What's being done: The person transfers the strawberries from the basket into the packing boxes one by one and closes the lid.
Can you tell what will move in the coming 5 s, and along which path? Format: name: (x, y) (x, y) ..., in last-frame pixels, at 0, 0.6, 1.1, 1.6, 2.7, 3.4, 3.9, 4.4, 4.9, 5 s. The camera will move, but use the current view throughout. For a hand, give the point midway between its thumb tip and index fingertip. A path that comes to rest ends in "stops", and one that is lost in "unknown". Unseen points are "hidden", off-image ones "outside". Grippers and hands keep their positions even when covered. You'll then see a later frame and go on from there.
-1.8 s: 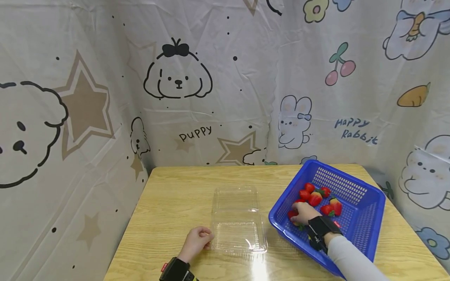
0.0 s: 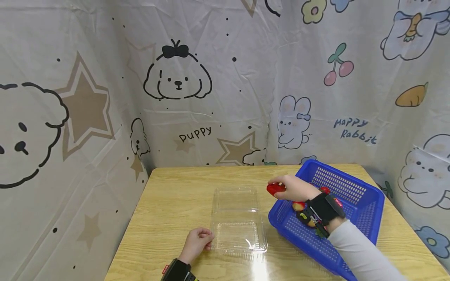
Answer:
large strawberry with green leaves: (276, 188) (232, 206) (225, 218) (226, 225) (231, 226) stops
right hand: (265, 188) (223, 203) (217, 216) (220, 224) (221, 213) (287, 167) (290, 195) (287, 203) stops

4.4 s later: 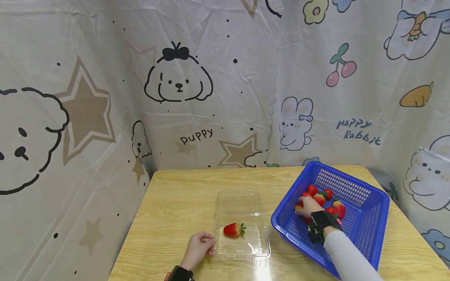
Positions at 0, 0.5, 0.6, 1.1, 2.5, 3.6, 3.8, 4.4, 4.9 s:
red and yellow strawberry: (299, 207) (300, 206) (300, 206) (305, 197) (230, 232) (232, 244) stops
right hand: (290, 206) (290, 207) (290, 207) (295, 201) (221, 232) (226, 244) (226, 244) (237, 193) (289, 161)

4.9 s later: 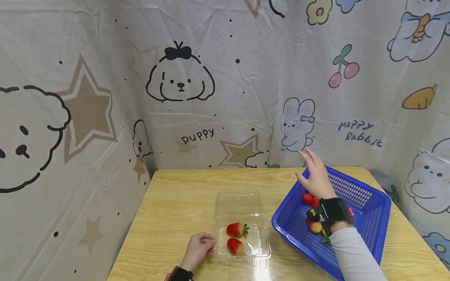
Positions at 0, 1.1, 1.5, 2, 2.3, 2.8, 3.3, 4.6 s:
small red strawberry: (308, 198) (305, 199) (305, 203) (304, 202) (306, 190) (274, 174) (234, 202) (223, 243)
right hand: (290, 162) (296, 198) (295, 202) (294, 203) (294, 193) (262, 173) (224, 200) (221, 232)

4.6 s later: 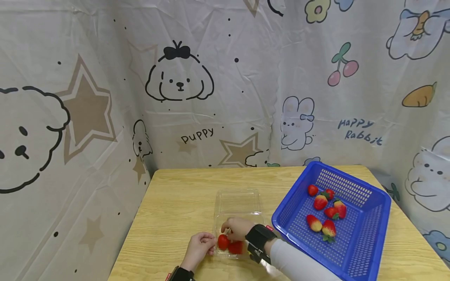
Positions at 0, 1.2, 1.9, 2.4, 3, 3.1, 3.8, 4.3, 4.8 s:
red and yellow strawberry: (314, 223) (314, 223) (310, 220) (310, 219) (307, 193) (304, 189) (251, 203) (235, 222) (233, 230)
right hand: (221, 231) (300, 184) (300, 219) (300, 219) (294, 193) (290, 188) (241, 200) (226, 220) (226, 228)

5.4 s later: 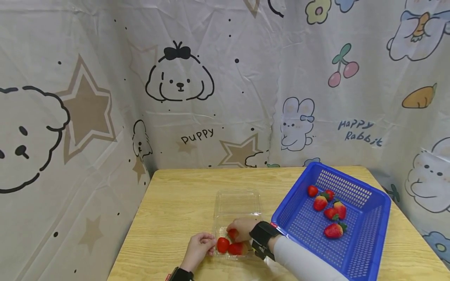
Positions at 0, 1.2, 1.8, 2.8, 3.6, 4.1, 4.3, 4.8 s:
large strawberry with green leaves: (334, 230) (334, 230) (334, 230) (327, 230) (320, 198) (284, 179) (262, 185) (233, 212)
right hand: (227, 232) (278, 165) (321, 191) (319, 229) (308, 196) (275, 177) (254, 184) (226, 209)

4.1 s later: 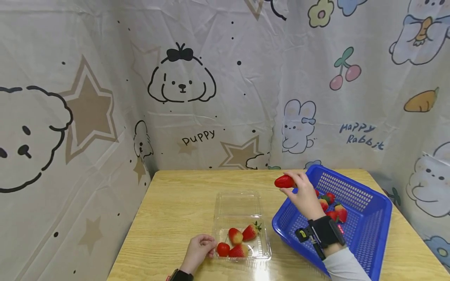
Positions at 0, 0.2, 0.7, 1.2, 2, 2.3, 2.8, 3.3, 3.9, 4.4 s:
large strawberry with green leaves: (285, 182) (263, 187) (233, 213) (230, 231) (226, 232) stops
right hand: (276, 180) (255, 186) (227, 211) (224, 228) (221, 229) (221, 230) (221, 227) (234, 190) (302, 163) (321, 198)

